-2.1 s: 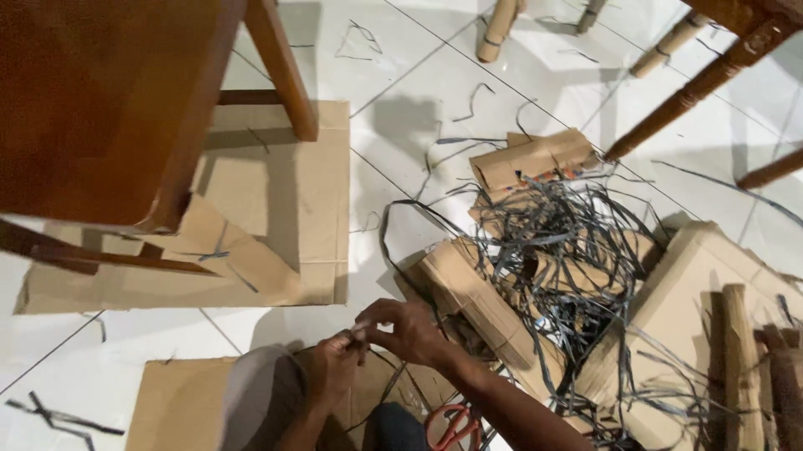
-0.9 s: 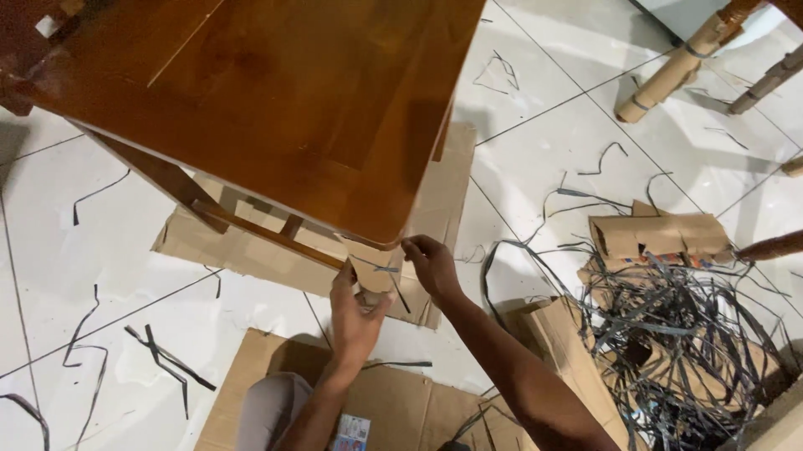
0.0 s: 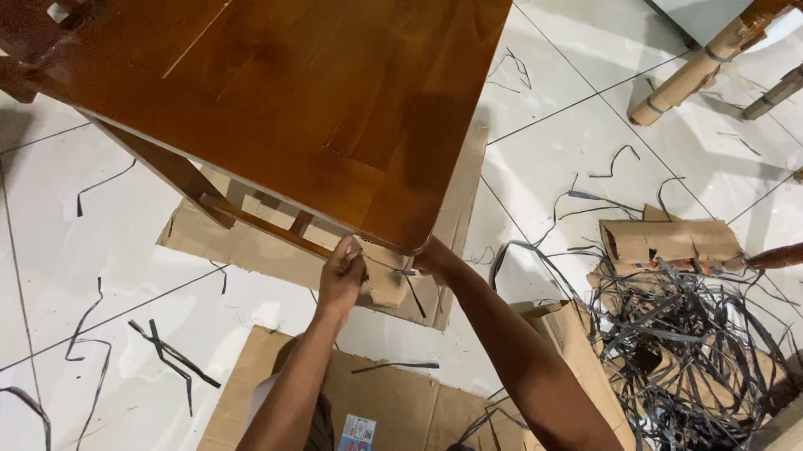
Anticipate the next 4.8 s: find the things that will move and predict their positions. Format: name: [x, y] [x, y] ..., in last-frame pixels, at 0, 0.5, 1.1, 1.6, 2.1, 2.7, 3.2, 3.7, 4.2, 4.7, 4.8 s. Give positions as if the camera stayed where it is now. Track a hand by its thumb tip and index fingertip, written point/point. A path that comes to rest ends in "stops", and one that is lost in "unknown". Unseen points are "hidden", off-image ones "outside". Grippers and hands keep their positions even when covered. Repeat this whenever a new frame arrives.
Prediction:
short black plastic string: [380, 266] [381, 266] [401, 298] [397, 295] [396, 300] [396, 296] [390, 294] [391, 291] stops
left hand: [362, 259]/[356, 239] [324, 289]/[329, 289] [388, 298]/[392, 298] [399, 293]/[395, 294] [397, 300]/[393, 294] [399, 312]/[397, 299] [392, 305]/[393, 306] [386, 290]/[387, 298] [395, 300]/[395, 294] [379, 294]/[385, 296] [374, 288]/[380, 291]
right hand: [407, 245]/[403, 246] [414, 250]/[415, 255] [426, 308]/[419, 311] [400, 310]/[398, 315] [403, 310]/[407, 322] [401, 298]/[399, 301] [403, 302]/[403, 301] [405, 296]/[405, 297] [403, 300]/[399, 299] [413, 293]/[414, 293] [416, 287]/[416, 285]

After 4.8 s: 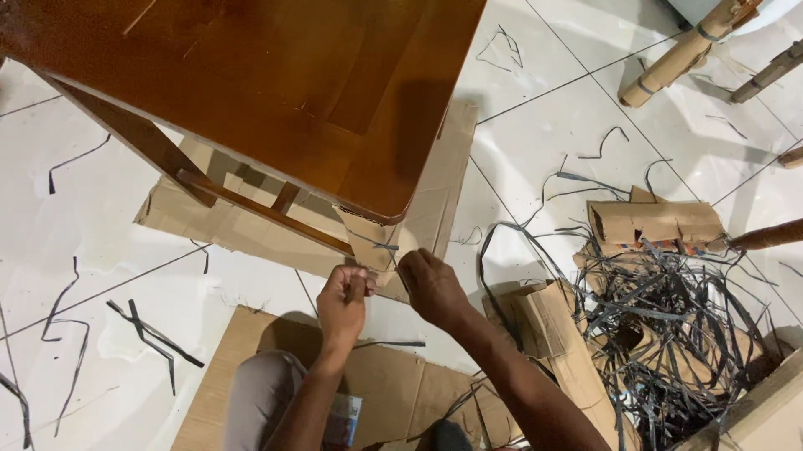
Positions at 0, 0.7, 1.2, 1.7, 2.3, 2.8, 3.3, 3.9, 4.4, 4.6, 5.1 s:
left hand: [359, 272]/[365, 276] [371, 290]/[380, 288] [367, 280]/[376, 280] [363, 278]/[374, 279] [369, 295]/[378, 288] [372, 286]/[376, 282] [376, 279]/[383, 274] [377, 275]/[380, 275] [375, 278]/[377, 277] stops
right hand: [401, 271]/[402, 270] [392, 278]/[393, 284] [401, 272]/[399, 282] [396, 272]/[389, 278] [391, 279]/[383, 279] [382, 285]/[382, 283] [387, 280]/[387, 281] [386, 276]/[385, 280] [385, 279]/[386, 277] stops

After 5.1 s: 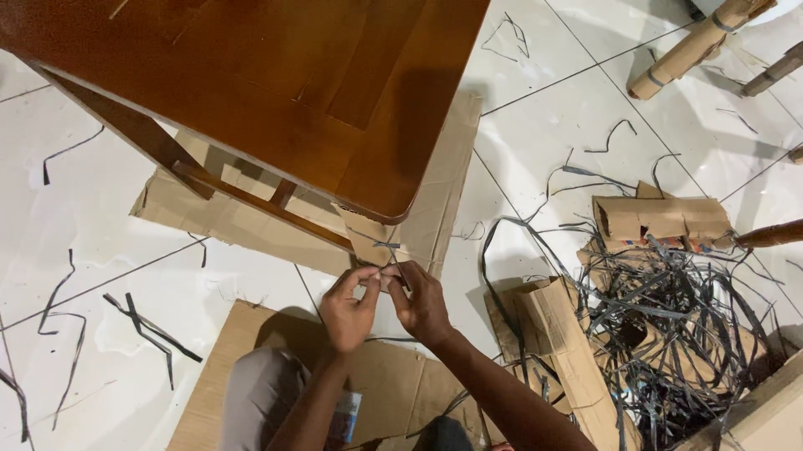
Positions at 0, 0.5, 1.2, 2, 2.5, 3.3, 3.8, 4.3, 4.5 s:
short black plastic string: [380, 273] [388, 275] [387, 275] [408, 339] [481, 381] hidden hidden hidden hidden
long folded cardboard piece: [568, 352] [568, 352] [568, 352] [568, 352] [568, 352] [568, 352] [573, 357] [705, 397] [736, 429]
left hand: [375, 277]/[375, 274] [370, 276]/[370, 275] [388, 271]/[388, 273] [402, 332]/[405, 333] [442, 385]/[443, 387] [490, 415]/[489, 417] [492, 417]/[493, 420] [490, 412]/[488, 402] [501, 413]/[496, 400]
right hand: [388, 279]/[385, 274] [400, 282]/[399, 282] [394, 288]/[394, 291] [418, 332]/[419, 336] [490, 356]/[492, 360] [613, 398]/[629, 396] [553, 392]/[596, 368] [669, 408]/[708, 413] [694, 421]/outside

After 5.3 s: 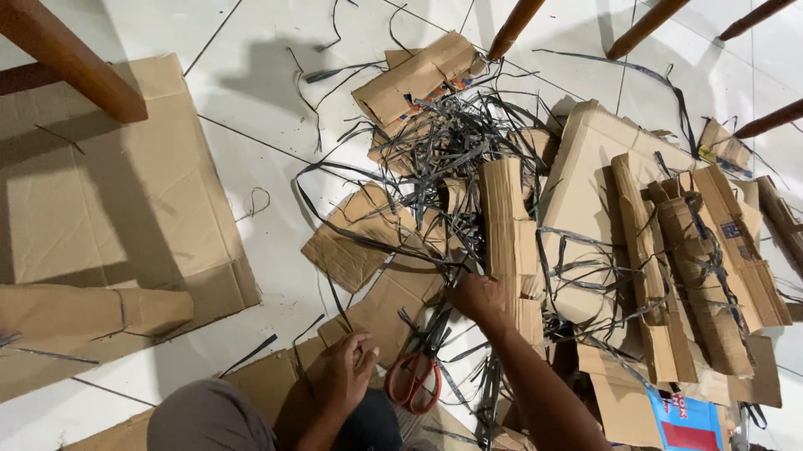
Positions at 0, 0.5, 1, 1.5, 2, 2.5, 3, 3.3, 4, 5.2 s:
long black plastic string: [433, 319] [431, 310] [390, 307] [347, 324] [327, 306] [191, 322] [156, 340] [177, 331] [160, 334] [185, 343]
left hand: [375, 349]/[371, 337] [379, 349]/[377, 337] [389, 340]/[401, 344] [354, 354]/[368, 352] [320, 383]/[315, 387] [184, 352]/[177, 328] [150, 341]/[138, 325] [171, 322]/[168, 310] [150, 326]/[150, 326] [172, 342]/[188, 338]
right hand: [449, 289]/[457, 294] [437, 279]/[438, 286] [411, 290]/[410, 295] [347, 291]/[343, 297] [288, 269]/[281, 274] [182, 336]/[185, 289] [124, 344]/[135, 311] [125, 374]/[141, 324] [137, 356]/[141, 323] [227, 355]/[217, 348]

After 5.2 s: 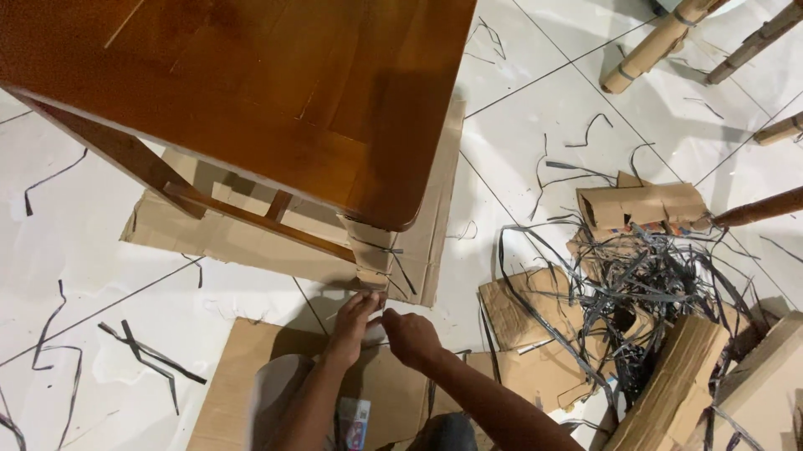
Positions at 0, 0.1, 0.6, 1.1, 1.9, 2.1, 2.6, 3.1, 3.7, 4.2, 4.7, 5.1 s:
right hand: [395, 329]/[390, 319] [387, 329]/[377, 317] [386, 331]/[377, 319] [389, 308]/[389, 308] [375, 295]/[374, 302] [382, 300]/[381, 304] [388, 297]/[385, 302] [398, 315]/[393, 316] [401, 307]/[401, 312] [392, 296]/[384, 290] [388, 291]/[385, 291] [389, 288]/[388, 290]

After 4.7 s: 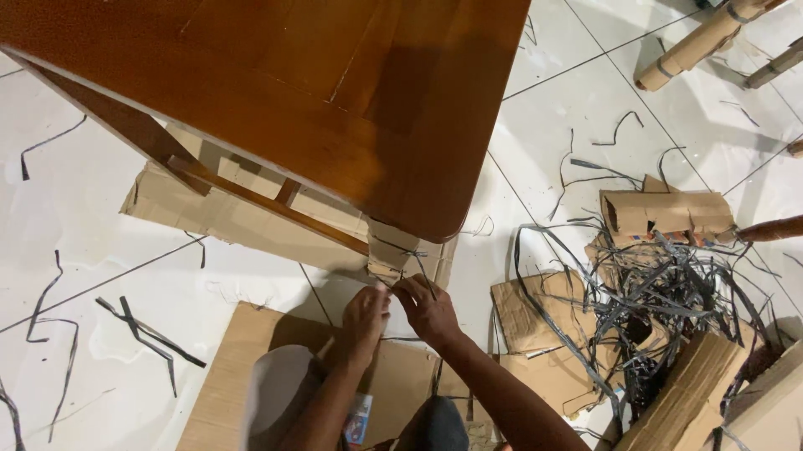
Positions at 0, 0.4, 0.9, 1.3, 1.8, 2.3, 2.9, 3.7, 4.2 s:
left hand: [380, 286]/[387, 290] [387, 286]/[387, 286] [393, 299]/[391, 285] [389, 299]/[387, 299] [375, 295]/[376, 298] [399, 302]/[398, 304] [397, 295]/[399, 296] [393, 292]/[392, 293] [385, 291]/[386, 295]
right hand: [397, 289]/[393, 289] [397, 285]/[396, 287] [395, 292]/[391, 294] [399, 296]/[400, 295] [410, 271]/[413, 279] [409, 272]/[414, 279] [415, 290]/[406, 281] [408, 277]/[402, 287] [406, 279]/[399, 286]

